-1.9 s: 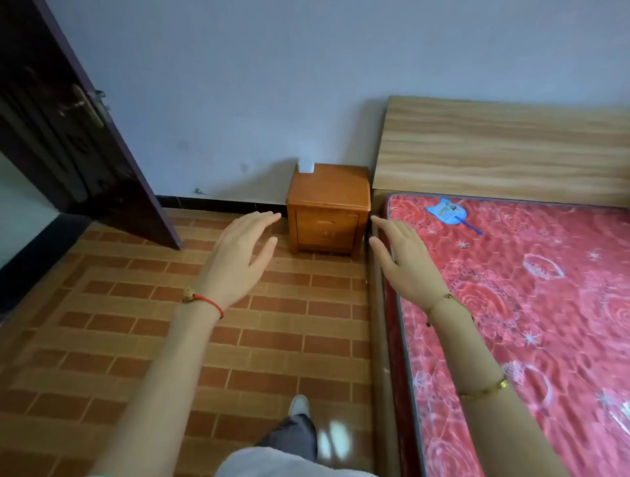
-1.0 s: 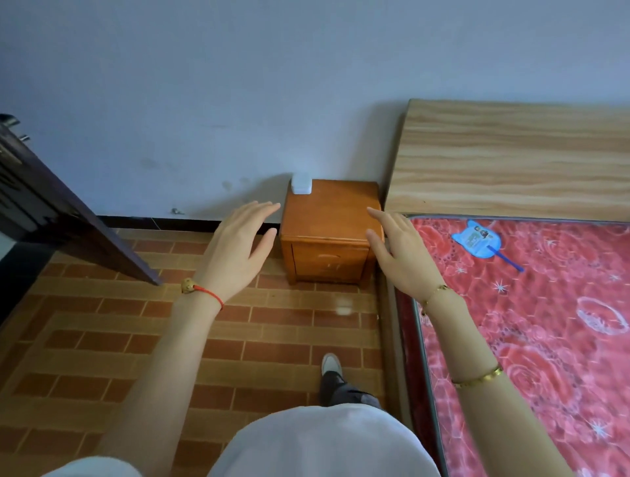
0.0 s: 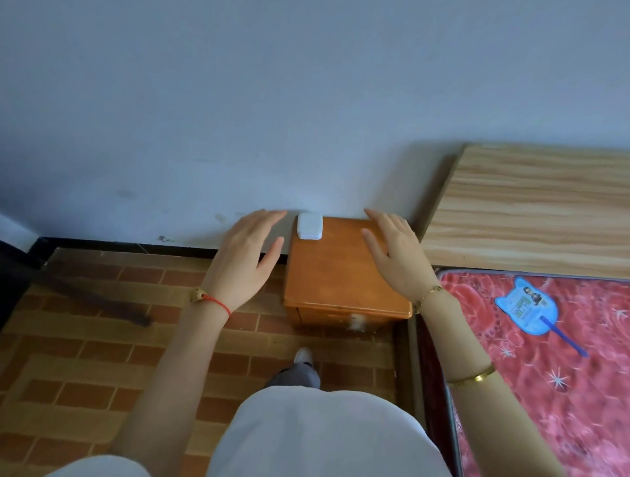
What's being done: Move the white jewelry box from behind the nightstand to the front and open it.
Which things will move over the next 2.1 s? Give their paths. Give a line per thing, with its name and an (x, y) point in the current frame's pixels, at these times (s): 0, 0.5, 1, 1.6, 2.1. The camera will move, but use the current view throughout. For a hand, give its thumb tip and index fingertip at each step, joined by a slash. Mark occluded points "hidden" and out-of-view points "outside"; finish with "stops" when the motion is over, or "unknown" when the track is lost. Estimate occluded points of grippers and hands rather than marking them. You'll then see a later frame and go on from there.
left hand: (280, 238)/(283, 211) (267, 207)/(271, 185) (288, 253)/(289, 235) (295, 269)/(297, 255) (296, 243)/(294, 228)
right hand: (364, 231)/(367, 210) (335, 198)/(342, 183) (337, 246)/(342, 233) (334, 265)/(337, 252) (322, 240)/(326, 228)

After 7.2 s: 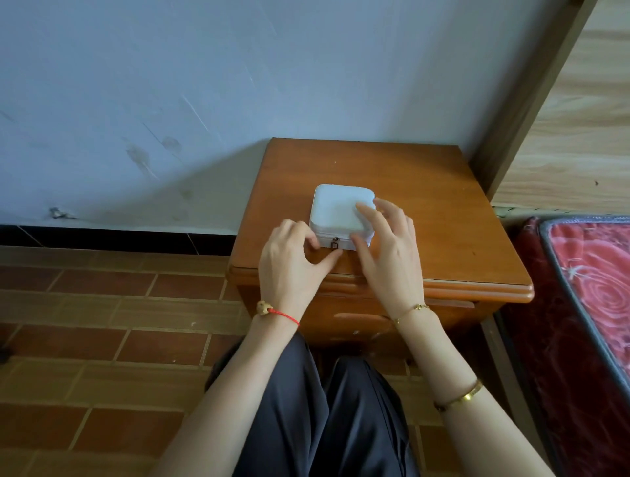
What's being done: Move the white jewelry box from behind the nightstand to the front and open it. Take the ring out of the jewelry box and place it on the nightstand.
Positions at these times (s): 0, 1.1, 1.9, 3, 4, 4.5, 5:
white jewelry box: (342, 215) (342, 215) (341, 216) (343, 215) (343, 199) stops
left hand: (341, 249)/(319, 244) (305, 240)/(298, 242) (310, 190)/(319, 193) (340, 242)/(326, 190) (335, 243)/(316, 186) (336, 244)/(315, 185) (339, 243)/(315, 174)
right hand: (357, 235)/(362, 208) (357, 235)/(356, 218) (362, 234)/(358, 223) (370, 198)/(374, 180) (366, 135)/(369, 166) (371, 129)/(376, 165) (389, 156)/(394, 167)

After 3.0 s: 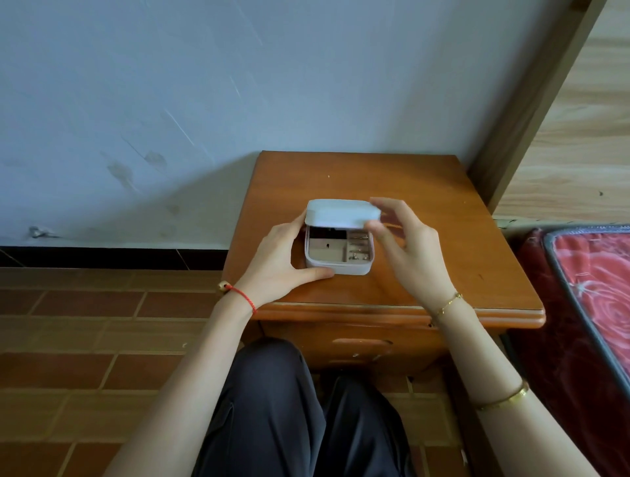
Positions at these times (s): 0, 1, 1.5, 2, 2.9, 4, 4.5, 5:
white jewelry box: (340, 239) (339, 219) stops
left hand: (337, 268)/(320, 211) (332, 269)/(309, 206) (332, 269)/(309, 206) (336, 269)/(308, 195) (339, 257)/(317, 197) (339, 258)/(316, 204) stops
right hand: (368, 221)/(372, 201) (361, 149)/(365, 181) (367, 144)/(372, 181) (387, 173)/(392, 183) (360, 220)/(357, 220) (359, 220)/(357, 220) (359, 223)/(361, 219) (362, 221)/(363, 217)

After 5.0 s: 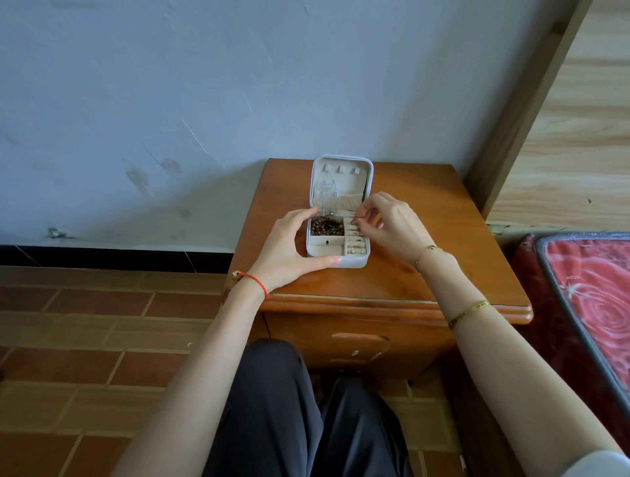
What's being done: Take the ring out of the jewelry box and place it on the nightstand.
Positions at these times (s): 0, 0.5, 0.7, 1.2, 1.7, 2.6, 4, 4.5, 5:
red ring: (354, 222) (353, 222) (353, 221) (353, 221) (360, 206) (408, 244) hidden (403, 246) (403, 246)
thin pale ring: (355, 233) (355, 233) (355, 233) (355, 233) (355, 233) (355, 233) (355, 230) (399, 230) (384, 250)
right hand: (360, 222)/(361, 219) (359, 221)/(354, 219) (359, 220)/(352, 219) (366, 211)/(357, 213) (372, 203)/(369, 201) (408, 245)/(409, 244) (357, 220)/(358, 222) (398, 228)/(401, 227) (388, 251)/(392, 250)

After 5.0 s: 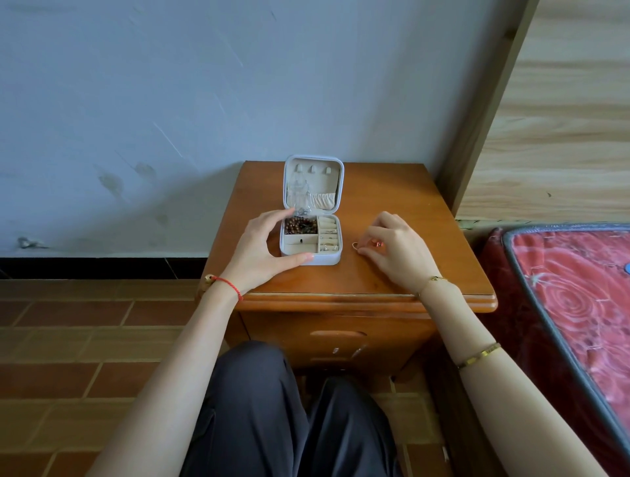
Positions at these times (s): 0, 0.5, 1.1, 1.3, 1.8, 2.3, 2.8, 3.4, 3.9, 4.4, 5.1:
wide gold ring: (329, 245) (329, 245) (329, 245) (329, 245) (329, 245) (324, 246) (329, 241) (387, 221) (399, 248) hidden hidden
right hand: (360, 247)/(364, 246) (333, 236)/(334, 236) (331, 244)/(331, 245) (324, 244)/(326, 244) (336, 224)/(338, 226) (325, 247)/(325, 247) (330, 238)/(330, 240) (392, 217)/(395, 218) (402, 247)/(404, 248) (358, 220)/(356, 220) (332, 222)/(330, 226)

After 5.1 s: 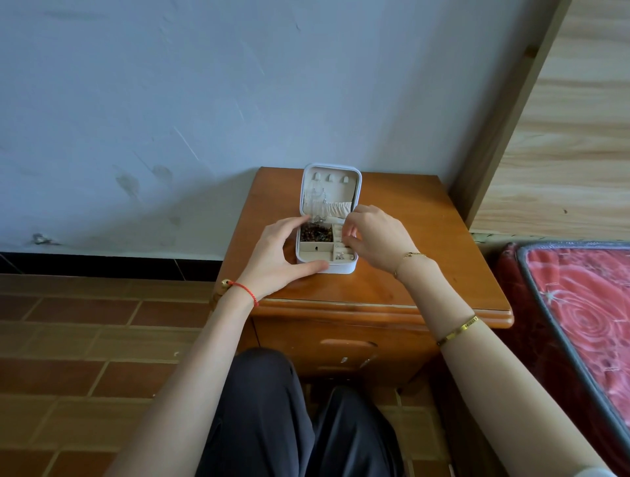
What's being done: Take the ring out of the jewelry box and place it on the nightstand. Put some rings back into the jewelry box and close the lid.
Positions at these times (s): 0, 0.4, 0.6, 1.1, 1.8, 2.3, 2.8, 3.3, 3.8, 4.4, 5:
white jewelry box: (328, 224) (327, 225) (327, 225) (328, 224) (328, 224) (329, 224) (329, 225) (297, 208) (275, 191) stops
silver ring with stone: (345, 243) (345, 245) (344, 242) (390, 214) (375, 236) stops
left hand: (326, 263)/(309, 215) (326, 262)/(309, 215) (326, 263)/(309, 215) (325, 262)/(310, 215) (325, 262)/(310, 215) (326, 264)/(311, 215) (321, 274)/(304, 223) (291, 248)/(279, 207) (269, 229)/(257, 192) (273, 230)/(258, 194) (375, 260)/(370, 243)
right hand: (348, 231)/(346, 235) (346, 234)/(344, 238) (346, 232)/(345, 235) (396, 211)/(398, 211) (378, 237)/(381, 237) (373, 234)/(367, 235) (350, 256)/(345, 244) (317, 234)/(315, 223) (293, 215)/(292, 207) (317, 214)/(319, 206) (418, 253)/(427, 245)

